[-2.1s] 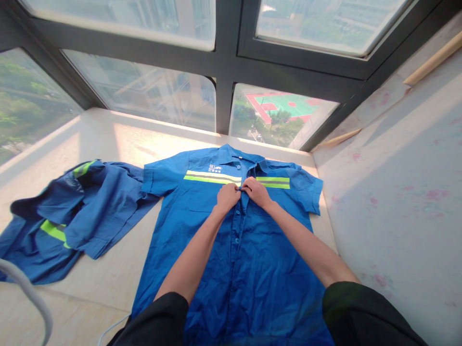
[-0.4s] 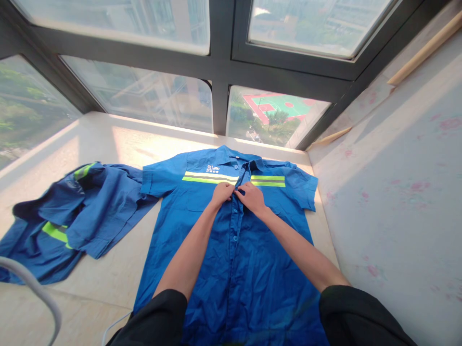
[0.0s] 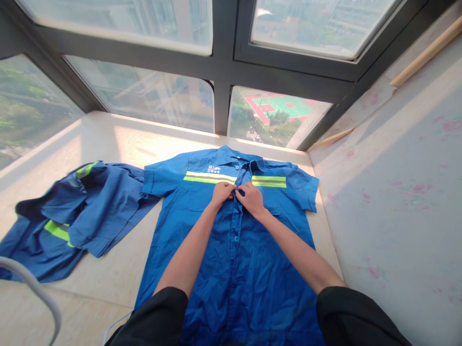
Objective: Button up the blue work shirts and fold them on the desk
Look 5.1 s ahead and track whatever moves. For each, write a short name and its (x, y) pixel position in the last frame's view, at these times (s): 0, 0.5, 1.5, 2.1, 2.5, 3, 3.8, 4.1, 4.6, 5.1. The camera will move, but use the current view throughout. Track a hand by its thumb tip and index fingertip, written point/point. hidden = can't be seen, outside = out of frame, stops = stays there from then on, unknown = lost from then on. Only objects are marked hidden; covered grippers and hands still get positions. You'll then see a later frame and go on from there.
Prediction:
blue short-sleeved work shirt with reflective stripes: (235, 240) (235, 241) (233, 241) (234, 240) (235, 240) (234, 239) (233, 235) (232, 231) stops
left hand: (236, 186)/(235, 190) (233, 189)/(232, 185) (237, 224)/(235, 205) (234, 174)/(237, 169) (238, 169)/(244, 165) (237, 167)/(240, 162) (239, 168)/(241, 164) (239, 163)/(239, 160) stops
right hand: (237, 190)/(237, 191) (240, 187)/(238, 190) (246, 198)/(248, 185) (252, 173)/(248, 161) (245, 166)/(243, 165) (243, 166)/(240, 165) (244, 168)/(240, 168) (244, 166)/(241, 168) (241, 168)/(238, 171) (242, 168)/(237, 163)

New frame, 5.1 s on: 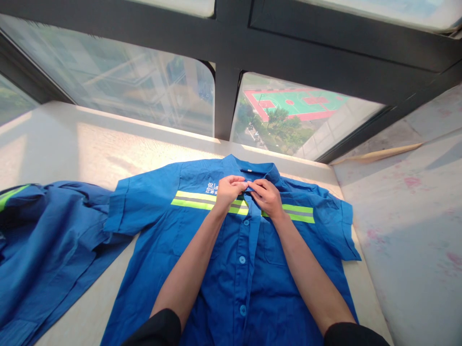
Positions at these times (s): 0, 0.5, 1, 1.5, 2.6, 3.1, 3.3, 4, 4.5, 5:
left hand: (250, 184)/(244, 180) (253, 193)/(248, 182) (244, 192)/(247, 183) (243, 192)/(246, 190) (244, 190)/(245, 188) (244, 191)/(246, 188) (246, 189)/(245, 188) (245, 187)/(243, 184) (242, 185)/(241, 187) (252, 194)/(247, 183)

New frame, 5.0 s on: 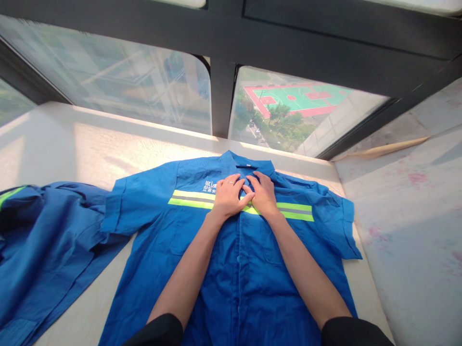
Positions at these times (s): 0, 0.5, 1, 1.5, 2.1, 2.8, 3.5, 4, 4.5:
blue short-sleeved work shirt with reflective stripes: (238, 295) (240, 326) (237, 332) outside outside outside outside outside (224, 310)
left hand: (251, 193)/(246, 181) (243, 202)/(240, 185) (238, 253)/(230, 227) (239, 254)/(230, 227) (204, 268)/(200, 240) (172, 285)/(170, 251) (169, 287)/(166, 254) (231, 266)/(220, 237) (259, 265)/(254, 237)
right hand: (246, 185)/(247, 177) (242, 184)/(246, 175) (242, 186)/(246, 175) (258, 225)/(260, 207) (286, 245)/(288, 225) (273, 343)/(275, 302) outside/(281, 309) (316, 248)/(303, 233) (295, 189)/(291, 184)

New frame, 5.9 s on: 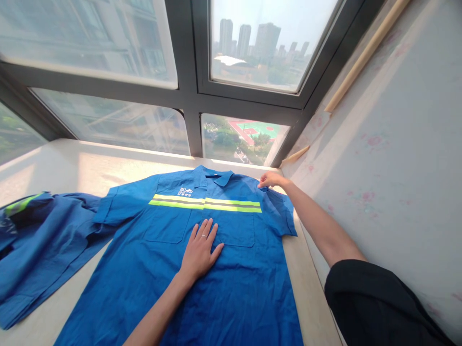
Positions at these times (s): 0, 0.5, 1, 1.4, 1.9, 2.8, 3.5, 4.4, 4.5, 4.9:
blue short-sleeved work shirt with reflective stripes: (193, 277) (194, 278) (193, 279) (195, 279) (190, 284) (188, 289) (190, 286) (194, 279) (194, 279) (194, 275)
left hand: (222, 245)/(219, 225) (222, 244)/(219, 224) (222, 244)/(219, 225) (222, 243)/(219, 224) (222, 242)/(219, 224) (277, 248)/(273, 236) (282, 246)/(278, 230) (259, 206)/(260, 196) (261, 206)/(262, 195) (267, 199)/(266, 188)
right hand: (259, 188)/(262, 186) (264, 187)/(266, 185) (266, 192)/(273, 192) (270, 189)/(280, 193) (284, 190)/(290, 187) (281, 216)/(282, 206) (275, 203)/(274, 196) (251, 224)/(253, 208) (251, 227)/(253, 210) (258, 230)/(263, 215)

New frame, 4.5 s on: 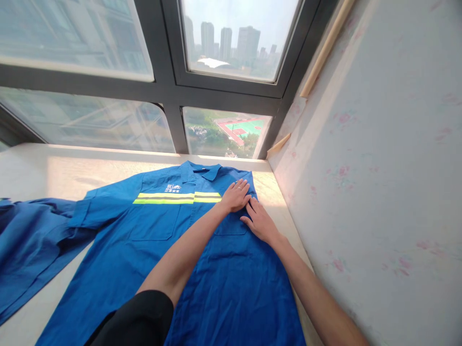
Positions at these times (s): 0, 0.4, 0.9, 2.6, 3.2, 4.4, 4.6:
blue short-sleeved work shirt with reflective stripes: (184, 275) (184, 272) (186, 274) hidden (183, 279) (195, 262) (197, 261)
left hand: (250, 196)/(250, 185) (255, 190)/(253, 180) (255, 186)/(250, 176) unknown
right hand: (241, 217)/(242, 201) (248, 220)/(252, 205) (247, 228)/(255, 212) (193, 233)/(187, 213) (161, 192)/(161, 199) (167, 198)/(168, 195) (176, 193)/(178, 191)

